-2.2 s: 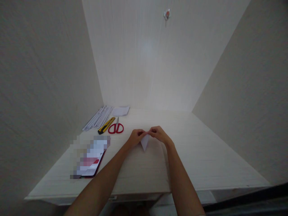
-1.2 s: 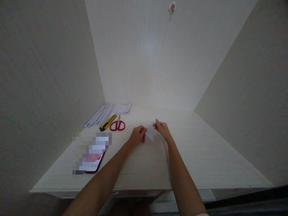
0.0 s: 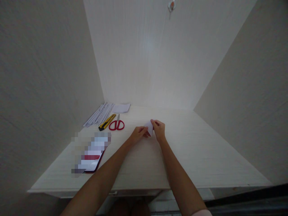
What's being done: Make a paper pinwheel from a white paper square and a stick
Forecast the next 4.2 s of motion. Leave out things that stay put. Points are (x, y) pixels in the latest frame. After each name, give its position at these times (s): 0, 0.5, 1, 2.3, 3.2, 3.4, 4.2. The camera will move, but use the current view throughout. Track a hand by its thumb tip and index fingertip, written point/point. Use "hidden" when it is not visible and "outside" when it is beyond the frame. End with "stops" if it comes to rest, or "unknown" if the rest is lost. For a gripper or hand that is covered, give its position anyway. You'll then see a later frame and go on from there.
white paper square: (149, 127) (147, 130) (149, 132) (147, 133) (144, 135) (144, 133) (142, 128)
left hand: (148, 127)/(150, 132) (146, 127)/(146, 133) (147, 130)/(147, 133) (147, 127)/(146, 133) (146, 127)/(145, 132) (144, 126)/(144, 131) (140, 122)/(142, 126)
right hand: (152, 120)/(151, 125) (148, 125)/(149, 127) (147, 128)/(147, 130) (147, 126)/(149, 132) (147, 131)/(151, 136) (149, 129)/(152, 136) (147, 125)/(145, 127)

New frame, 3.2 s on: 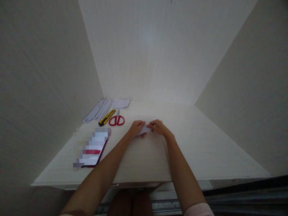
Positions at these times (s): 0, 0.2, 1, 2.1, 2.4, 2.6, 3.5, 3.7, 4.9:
white paper square: (144, 130) (144, 128) (142, 124) (143, 119) (143, 120) (145, 119) (144, 119) (143, 118) hidden
left hand: (146, 122)/(145, 128) (144, 121)/(144, 126) (140, 117)/(142, 121) (141, 118)/(141, 119) (141, 120)/(140, 118) (145, 121)/(143, 118) (139, 116)/(140, 119) (136, 115)/(138, 119) unknown
right hand: (148, 126)/(151, 131) (149, 124)/(153, 131) (147, 120)/(146, 122) (148, 121)/(145, 120) (147, 124)/(145, 120) (148, 124)/(146, 119) (150, 120)/(148, 119) (150, 121)/(149, 119) (118, 118)/(113, 113)

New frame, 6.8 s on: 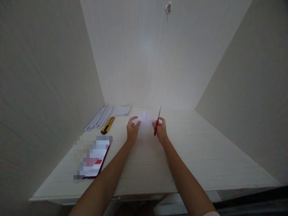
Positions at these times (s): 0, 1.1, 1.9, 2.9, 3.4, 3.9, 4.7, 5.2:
white paper square: (144, 121) (146, 124) (135, 118) (145, 123) (147, 124) (143, 121) (147, 126) (143, 125)
red-handled scissors: (157, 123) (158, 123) (156, 125) (162, 124) (162, 125) (162, 125) (156, 127) (158, 126)
left hand: (140, 122)/(137, 118) (143, 127)/(143, 121) (135, 122)/(135, 117) (141, 123)/(136, 114) (146, 126)/(146, 121) (143, 125)/(142, 119) (143, 127)/(145, 122) (139, 127)/(142, 119)
right hand: (153, 123)/(158, 119) (154, 122)/(158, 119) (151, 124)/(158, 122) (156, 122)/(159, 119) (158, 122)/(161, 120) (159, 119)/(159, 121) (152, 126)/(155, 124) (153, 124)/(156, 123)

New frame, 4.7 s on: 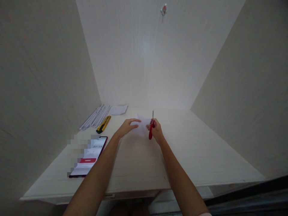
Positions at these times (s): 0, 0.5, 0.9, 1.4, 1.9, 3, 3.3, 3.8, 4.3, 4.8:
white paper square: (143, 125) (139, 123) (133, 117) (131, 111) (133, 111) (137, 112) stops
red-handled scissors: (152, 126) (154, 125) (152, 129) (152, 132) (148, 136) stops
left hand: (138, 125)/(141, 121) (135, 126)/(138, 118) (131, 121)/(133, 112) (130, 116)/(130, 106) (130, 116)/(132, 106) (133, 117)/(137, 107) (134, 117)/(137, 108) stops
right hand: (148, 125)/(151, 123) (148, 123)/(151, 121) (149, 124)/(147, 127) (148, 129)/(147, 135) (146, 131)/(140, 141) (147, 128)/(141, 140) (147, 128)/(141, 139) (147, 128)/(142, 139) (147, 129)/(142, 139) (147, 129)/(146, 140)

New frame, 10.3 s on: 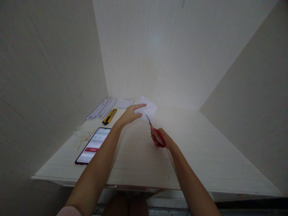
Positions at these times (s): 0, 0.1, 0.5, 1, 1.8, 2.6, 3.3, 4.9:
white paper square: (146, 109) (146, 109) (145, 108) (145, 110) (144, 108) (149, 110) (154, 112) (146, 111)
red-handled scissors: (155, 132) (155, 132) (156, 131) (154, 134) (154, 133) (170, 122) (167, 122) hidden
right hand: (150, 126)/(154, 139) (150, 126)/(154, 139) (151, 128)/(155, 138) (150, 133)/(149, 140) (153, 134)/(147, 140) (164, 119)/(162, 120) (159, 122)/(162, 123) unknown

